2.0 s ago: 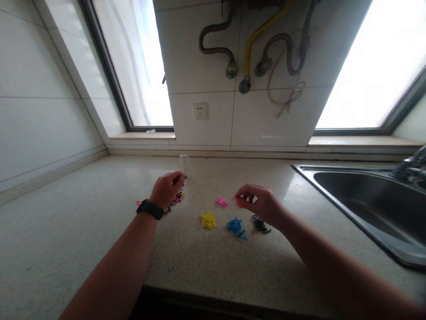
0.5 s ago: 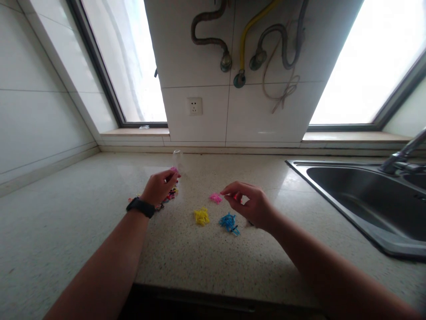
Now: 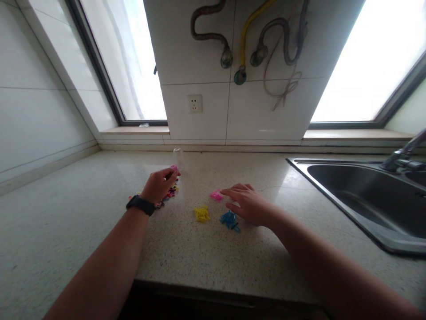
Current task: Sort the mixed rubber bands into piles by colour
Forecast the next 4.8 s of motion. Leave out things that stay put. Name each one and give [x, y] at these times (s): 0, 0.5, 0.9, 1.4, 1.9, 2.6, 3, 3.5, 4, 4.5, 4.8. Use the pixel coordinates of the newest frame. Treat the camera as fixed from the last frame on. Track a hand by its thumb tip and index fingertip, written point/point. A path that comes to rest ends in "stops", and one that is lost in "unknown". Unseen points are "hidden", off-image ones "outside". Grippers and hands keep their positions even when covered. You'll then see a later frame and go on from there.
black rubber band: hidden hidden hidden hidden hidden hidden [166, 174] [165, 172] [171, 170] [217, 191] [239, 202]
left hand: [178, 173]/[180, 175] [178, 173]/[180, 176] [170, 169]/[173, 172] [167, 182]/[168, 184] [169, 185]/[167, 187] [169, 184]/[167, 187] [168, 175]/[166, 180] [166, 173]/[165, 178] [175, 173]/[173, 175] [214, 191]/[212, 191] [227, 210]/[236, 202]
right hand: [227, 204]/[218, 193] [227, 201]/[220, 197] [242, 188]/[237, 184] [241, 189]/[238, 186] [241, 191]/[237, 188] [241, 192]/[237, 189] [240, 191]/[237, 189] [240, 192]/[238, 189] [243, 187]/[240, 186] stops

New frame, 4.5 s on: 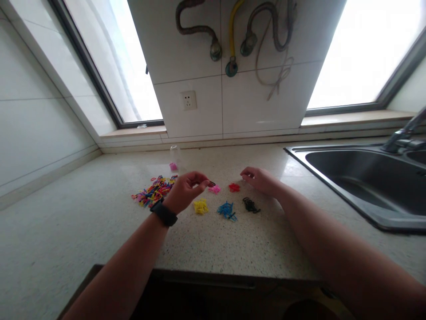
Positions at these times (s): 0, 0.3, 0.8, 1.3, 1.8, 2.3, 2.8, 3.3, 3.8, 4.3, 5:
black rubber band: [212, 183] [233, 192] [250, 185] [254, 191] [249, 201] hidden hidden hidden hidden hidden hidden
left hand: [209, 183]/[208, 183] [222, 200]/[230, 192] [232, 217]/[246, 185] [237, 219]/[252, 191] [247, 223]/[249, 200] [245, 221]/[246, 201] [213, 191]/[218, 186] [173, 165]/[177, 166] [170, 165]/[173, 169] stops
right hand: [243, 176]/[241, 176] [243, 176]/[240, 176] [241, 177]/[240, 177] [241, 177]/[239, 177] [242, 178]/[239, 177] [242, 178]/[240, 177] [242, 178]/[240, 178] [242, 179]/[240, 179] [223, 176]/[221, 177] [181, 189]/[181, 186] [175, 188]/[177, 188]

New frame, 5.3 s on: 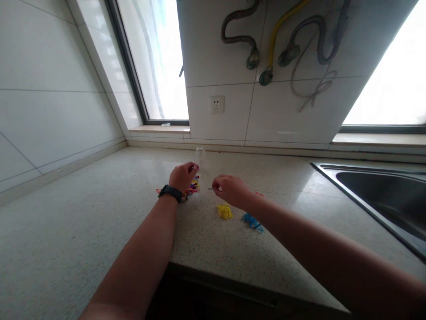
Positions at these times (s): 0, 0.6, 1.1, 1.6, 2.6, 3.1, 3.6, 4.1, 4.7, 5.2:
black rubber band: [211, 188] [273, 188] [275, 196] [275, 194] [281, 191] [281, 209] [279, 214] hidden hidden hidden
left hand: [197, 166]/[197, 170] [201, 168]/[201, 171] [203, 169]/[204, 171] [204, 169]/[205, 171] [205, 170]/[206, 172] [205, 170]/[206, 172] [205, 171]/[206, 173] [203, 168]/[205, 171] stops
right hand: [216, 190]/[215, 190] [276, 190]/[273, 189] [279, 199]/[275, 197] [281, 197]/[275, 198] [288, 191]/[285, 198] [284, 208]/[286, 212] [282, 212]/[286, 220] [282, 210]/[285, 216] [287, 213]/[279, 216] [286, 211]/[280, 214]

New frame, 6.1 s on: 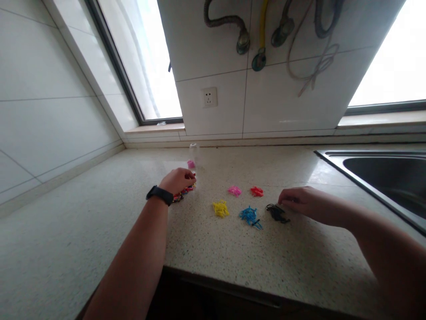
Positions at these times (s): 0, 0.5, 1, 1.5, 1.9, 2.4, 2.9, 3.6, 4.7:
pink rubber band: hidden hidden hidden [199, 178] [214, 176] [211, 166] [214, 169] [228, 186] hidden
left hand: [196, 180]/[194, 182] [194, 185]/[192, 186] [194, 185]/[193, 187] [200, 178]/[199, 181] [214, 176]/[214, 177] [207, 168]/[210, 168] [208, 170]/[212, 171] [228, 185]/[226, 187] [219, 183]/[220, 183]

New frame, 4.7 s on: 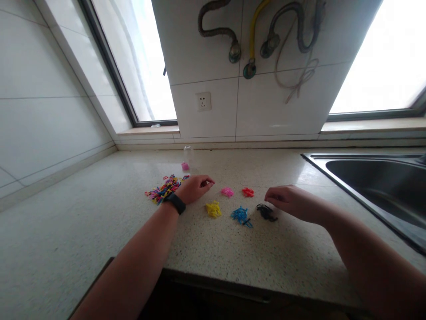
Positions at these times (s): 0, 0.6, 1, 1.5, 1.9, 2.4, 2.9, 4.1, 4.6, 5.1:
yellow rubber band: hidden hidden hidden hidden [188, 185] [197, 185] [242, 169] [260, 172] stops
left hand: [212, 185]/[213, 185] [182, 168]/[183, 171] [182, 168]/[184, 170] [181, 167]/[183, 170] [182, 168]/[183, 170] [183, 169]/[185, 171] [182, 169]/[184, 171] [185, 170]/[186, 172] stops
right hand: [267, 201]/[268, 206] [265, 196]/[267, 201] [259, 188]/[259, 188] [205, 192]/[198, 190] [196, 195]/[192, 192] [207, 190]/[197, 188] [245, 172]/[246, 172] [261, 172]/[261, 172] [262, 171]/[263, 172] [262, 171]/[266, 172]

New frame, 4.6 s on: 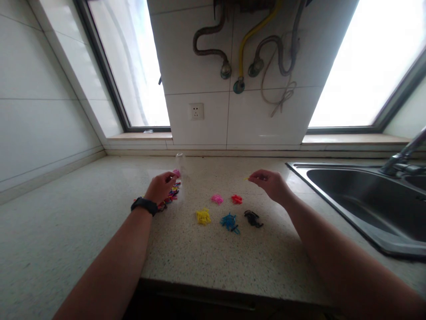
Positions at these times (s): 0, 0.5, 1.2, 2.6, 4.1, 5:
yellow rubber band: [248, 178] [249, 178] [248, 178] [250, 171] [237, 179] [205, 213]
right hand: [249, 179]/[250, 180] [249, 179]/[252, 179] [249, 177]/[251, 179] [251, 170]/[250, 177] [239, 179]/[241, 183] [208, 214]/[206, 214]

